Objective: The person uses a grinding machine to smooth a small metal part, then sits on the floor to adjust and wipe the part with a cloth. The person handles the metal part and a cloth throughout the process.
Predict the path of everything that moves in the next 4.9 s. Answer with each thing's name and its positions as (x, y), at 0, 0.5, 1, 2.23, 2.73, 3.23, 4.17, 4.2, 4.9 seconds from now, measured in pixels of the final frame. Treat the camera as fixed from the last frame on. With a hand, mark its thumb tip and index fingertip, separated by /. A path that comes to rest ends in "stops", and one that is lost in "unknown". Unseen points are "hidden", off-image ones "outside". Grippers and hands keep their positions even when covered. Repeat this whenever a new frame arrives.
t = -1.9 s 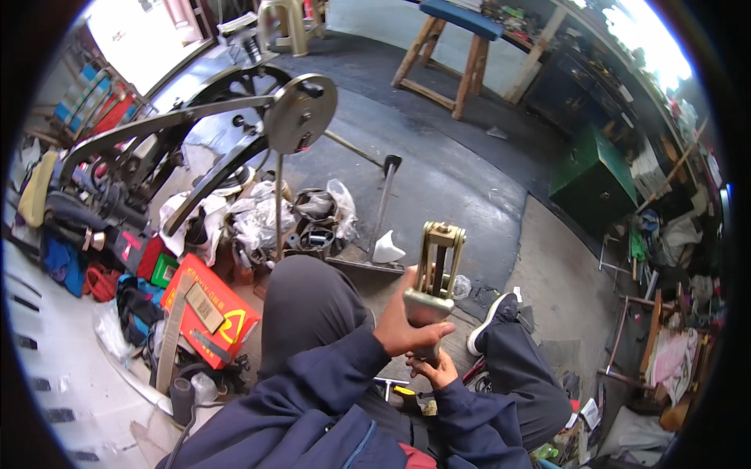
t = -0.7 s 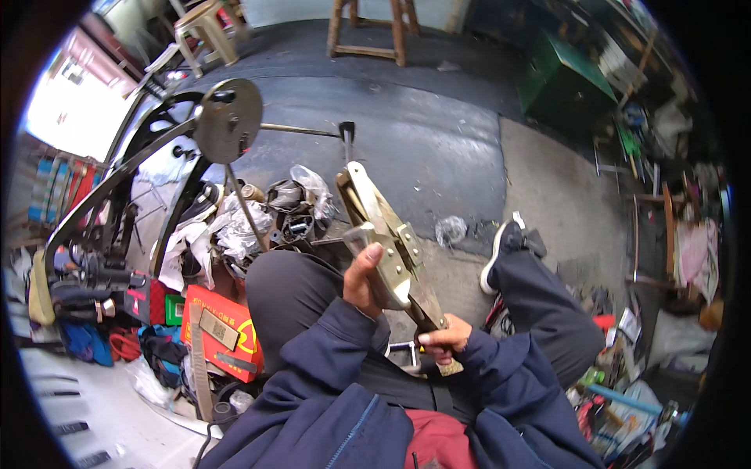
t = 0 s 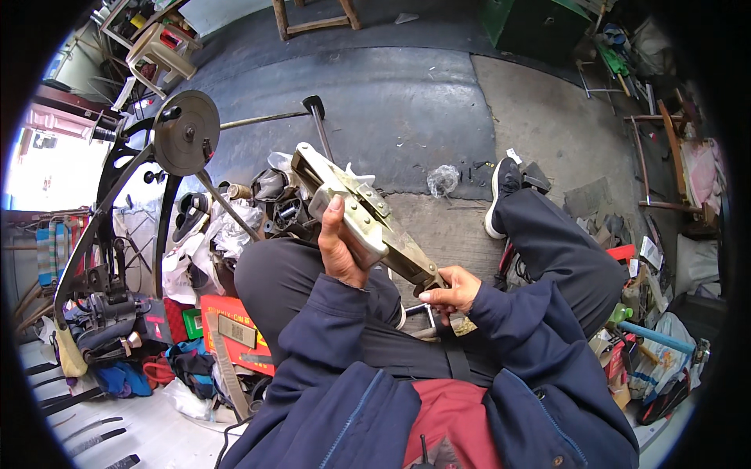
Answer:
brass-colored metal clamp mechanism: (361, 223) (356, 225) (368, 214) (380, 214) (374, 214) (379, 204) (369, 217) stops
left hand: (334, 200)/(348, 181) (330, 200)/(341, 184) (352, 201)/(362, 188) (360, 207)/(377, 189) (356, 204)/(373, 192) (383, 202)/(377, 193) (354, 196)/(363, 191) (353, 196)/(363, 190) (344, 205)/(367, 182)
right hand: (421, 294)/(420, 289) (431, 291)/(419, 293) (424, 289)/(426, 276) (437, 302)/(432, 301) (446, 295)/(430, 300) (431, 276)/(436, 267) (447, 289)/(432, 294) (447, 289)/(434, 294) (445, 297)/(432, 305)

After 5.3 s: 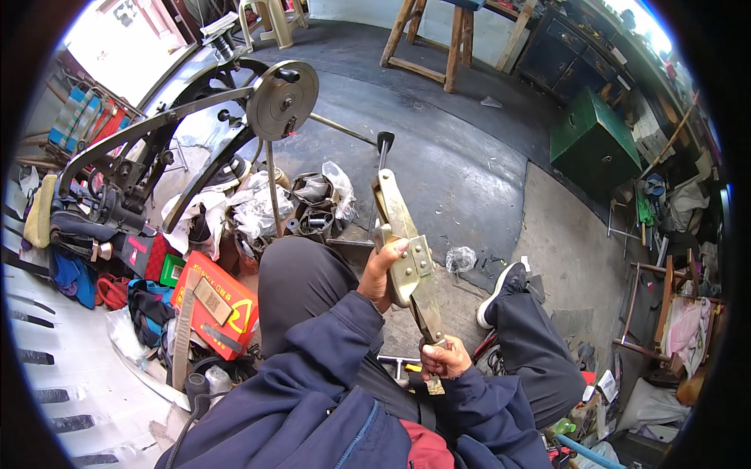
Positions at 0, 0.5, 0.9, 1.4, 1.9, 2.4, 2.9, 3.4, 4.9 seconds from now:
brass-colored metal clamp mechanism: (407, 263) (420, 261) (442, 300) (436, 301) (438, 322) (437, 318) (437, 297) (434, 294) (405, 268)
left hand: (401, 245)/(418, 233) (446, 282)/(432, 256) (458, 332)/(452, 279) (455, 334)/(450, 285) (459, 346)/(459, 300) (458, 347)/(456, 297) (455, 331)/(447, 290) (456, 330)/(447, 289) (430, 287)/(424, 265)
right hand: (426, 351)/(423, 344) (409, 341)/(413, 326) (413, 323)/(412, 312) (404, 326)/(402, 315) (412, 326)/(410, 313) (409, 330)/(410, 316) (393, 336)/(395, 317) (383, 338)/(389, 319) (410, 327)/(410, 321)

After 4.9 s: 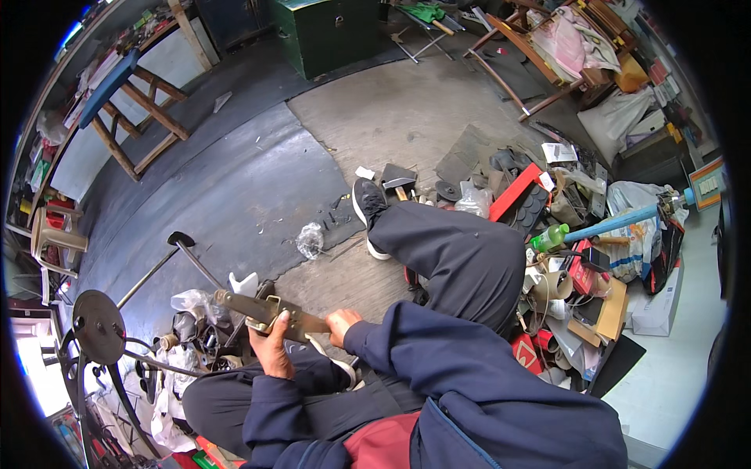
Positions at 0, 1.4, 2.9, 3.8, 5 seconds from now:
brass-colored metal clamp mechanism: (270, 313) (292, 317) (310, 298) (318, 296) (313, 301)
white plastic oil bottle: (244, 284) (246, 289) (318, 279) (331, 275) (327, 294)
left hand: (286, 315)/(268, 303) (307, 317)/(285, 314) (324, 310)/(302, 296) (324, 311)/(307, 295) (328, 302)/(307, 292)
right hand: (336, 331)/(332, 325) (250, 285)/(252, 278) (318, 274)/(319, 258) (319, 263)/(321, 257) (327, 275)/(334, 265)

